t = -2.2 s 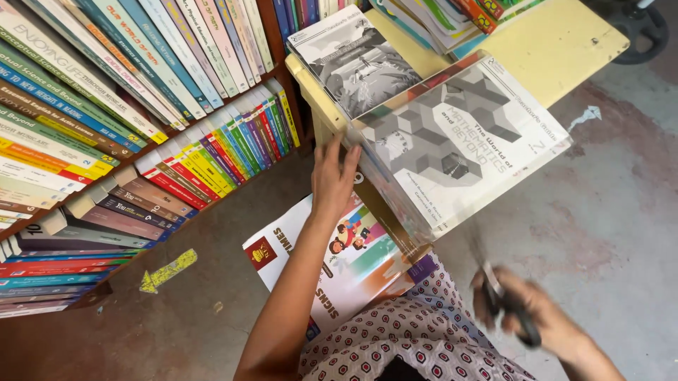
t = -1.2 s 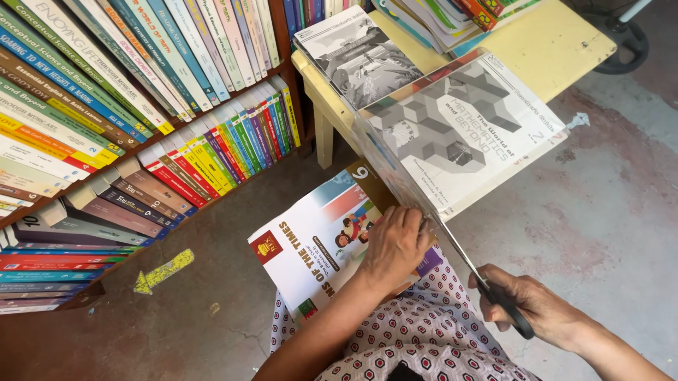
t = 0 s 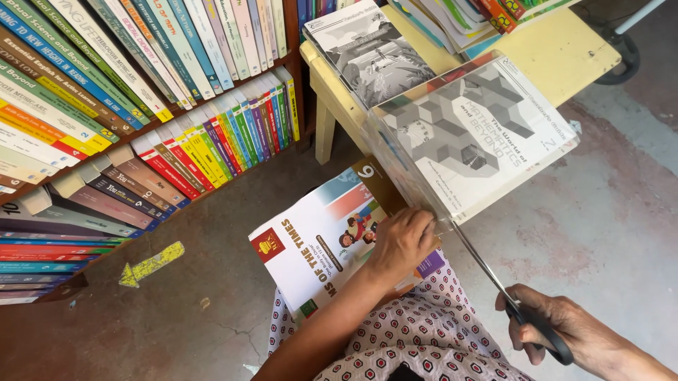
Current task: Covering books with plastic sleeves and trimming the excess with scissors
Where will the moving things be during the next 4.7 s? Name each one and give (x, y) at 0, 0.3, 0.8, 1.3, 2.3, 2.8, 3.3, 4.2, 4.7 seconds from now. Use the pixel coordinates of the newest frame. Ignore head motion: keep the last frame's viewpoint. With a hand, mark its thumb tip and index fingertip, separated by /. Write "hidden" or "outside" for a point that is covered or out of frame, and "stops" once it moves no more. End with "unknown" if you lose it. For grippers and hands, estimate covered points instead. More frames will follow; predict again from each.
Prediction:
black-handled scissors: (509, 302) (499, 280) (480, 263) (476, 258) (471, 244) (458, 226) (459, 224) (578, 80) (526, 75)
left hand: (430, 220)/(429, 224) (433, 231)/(419, 225) (436, 235)/(417, 230) (448, 236)/(423, 231) (442, 238)/(420, 229) (441, 237)/(418, 229) (442, 236)/(418, 224) (405, 186)/(398, 189) (407, 179)/(402, 183)
right hand: (516, 331)/(497, 313) (497, 313)/(500, 302) (472, 300)/(476, 271) (467, 296)/(480, 277) (464, 290)/(478, 262) (455, 275)/(465, 226) (449, 251)/(452, 238) (596, 111)/(608, 95) (532, 86)/(538, 87)

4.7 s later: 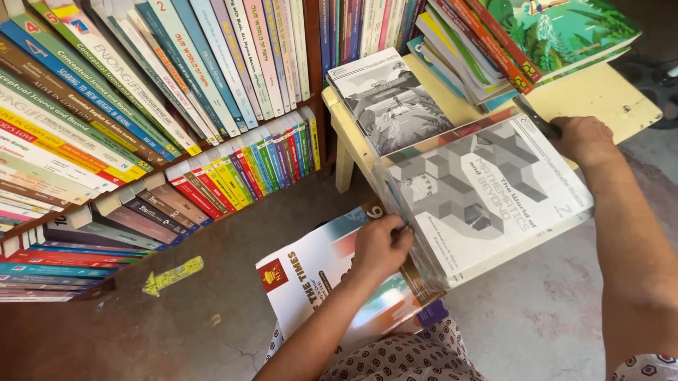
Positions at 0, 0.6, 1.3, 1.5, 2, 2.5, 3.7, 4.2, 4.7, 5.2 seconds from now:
plastic-wrapped bundle of colourful Mathematics books: (482, 198) (482, 192) (479, 199) (481, 204) (480, 202) (480, 204) (485, 204) (495, 202) (491, 212) (480, 204)
left hand: (407, 234)/(402, 236) (395, 234)/(385, 241) (389, 241)/(383, 249) (401, 227)/(389, 219) (370, 219)/(366, 214) (371, 208)/(367, 206) (371, 195)/(368, 189) (422, 163)/(404, 147) (425, 213)/(422, 171) (403, 164)/(402, 157)
right hand: (548, 136)/(555, 137) (393, 224)/(360, 204) (399, 210)/(404, 214) (398, 221)/(404, 223) (417, 200)/(428, 212) (440, 208)/(445, 203) (494, 201)/(506, 220) (440, 295)/(455, 258) (440, 275)/(455, 257) (417, 185)/(435, 179)

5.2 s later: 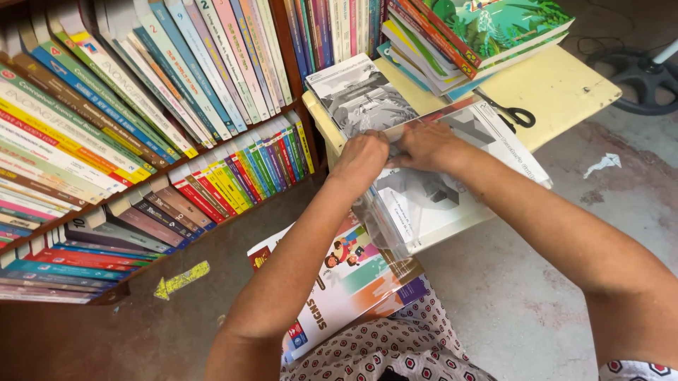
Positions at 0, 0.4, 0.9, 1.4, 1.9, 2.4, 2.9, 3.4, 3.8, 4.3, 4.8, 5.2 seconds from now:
grey Mathematics and Beyond booklet: (456, 175) (456, 175) (456, 175) (456, 175) (462, 172) (455, 171) (442, 167) (376, 194) (357, 206) (357, 66) (374, 96) (371, 93)
plastic-wrapped bundle of colourful Mathematics books: (450, 180) (451, 174) (454, 175) (449, 173) (458, 176) (462, 178) (464, 182) (481, 162) (469, 159) (457, 172) (458, 184) (457, 189)
left hand: (378, 147)/(378, 142) (376, 124)/(378, 126) (365, 122)/(368, 128) (359, 113)/(361, 116) (418, 154)/(391, 138) (394, 142)/(384, 135) (382, 128)/(365, 134) (314, 162)/(304, 173) (293, 213)/(302, 205) (312, 119)/(313, 114) (371, 139)/(365, 135) (388, 174)/(364, 166)
right hand: (391, 166)/(410, 160) (424, 139)/(439, 162) (472, 149)/(481, 172) (430, 166)/(436, 150) (408, 235)/(417, 236) (392, 249)/(412, 235) (401, 260)/(420, 237) (408, 244)/(430, 244) (410, 249)/(430, 244) (401, 254)/(426, 263) (434, 260)/(446, 273) (459, 252)/(530, 219)

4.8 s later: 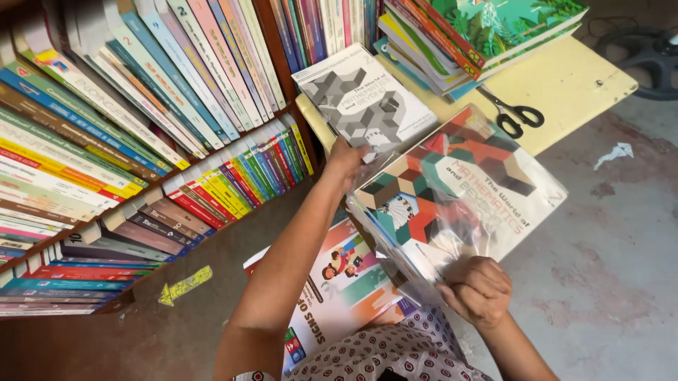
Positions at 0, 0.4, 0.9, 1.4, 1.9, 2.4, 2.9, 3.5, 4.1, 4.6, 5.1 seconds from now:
plastic-wrapped bundle of colourful Mathematics books: (458, 197) (457, 202) (463, 248) (439, 226) (446, 214) (445, 213) (446, 217) (452, 181) (413, 147) (411, 145) (402, 145)
left hand: (366, 147)/(359, 142) (384, 186)/(360, 176) (395, 296)/(383, 244) (419, 314)/(397, 271) (424, 286)/(387, 236) (409, 237)/(353, 195) (403, 237)/(379, 214) (396, 227)/(370, 187) (380, 170)/(362, 145) (392, 156)/(392, 150) (390, 155)/(393, 159)
right hand: (435, 279)/(448, 291) (461, 270)/(537, 235) (504, 289)/(523, 258) (494, 206)/(488, 178) (519, 142)/(523, 127) (541, 128)/(532, 117) (538, 255)/(535, 236) (562, 241)/(569, 211) (531, 131)/(551, 107) (538, 137)/(543, 111) (532, 134)/(528, 118)

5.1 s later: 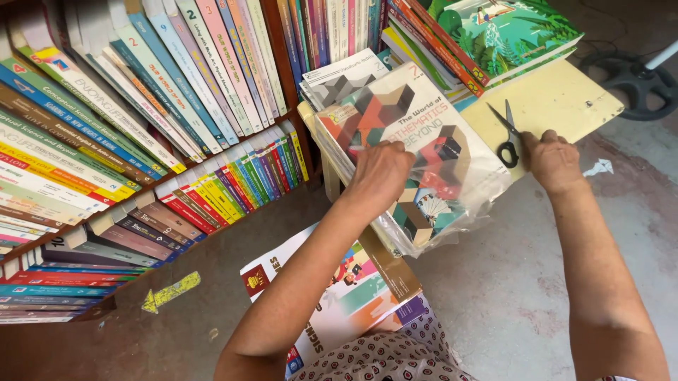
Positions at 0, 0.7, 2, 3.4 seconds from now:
black-handled scissors: (513, 132) hidden (449, 222) hidden
plastic-wrapped bundle of colourful Mathematics books: (408, 157) (440, 176) (430, 154) (416, 154)
left hand: (395, 166)/(399, 170) (506, 282)/(500, 217) (421, 159)/(418, 165) (437, 175)/(434, 174)
right hand: (529, 149)/(526, 133) (499, 244)/(509, 232) (468, 253)/(481, 219) (431, 228)/(446, 229)

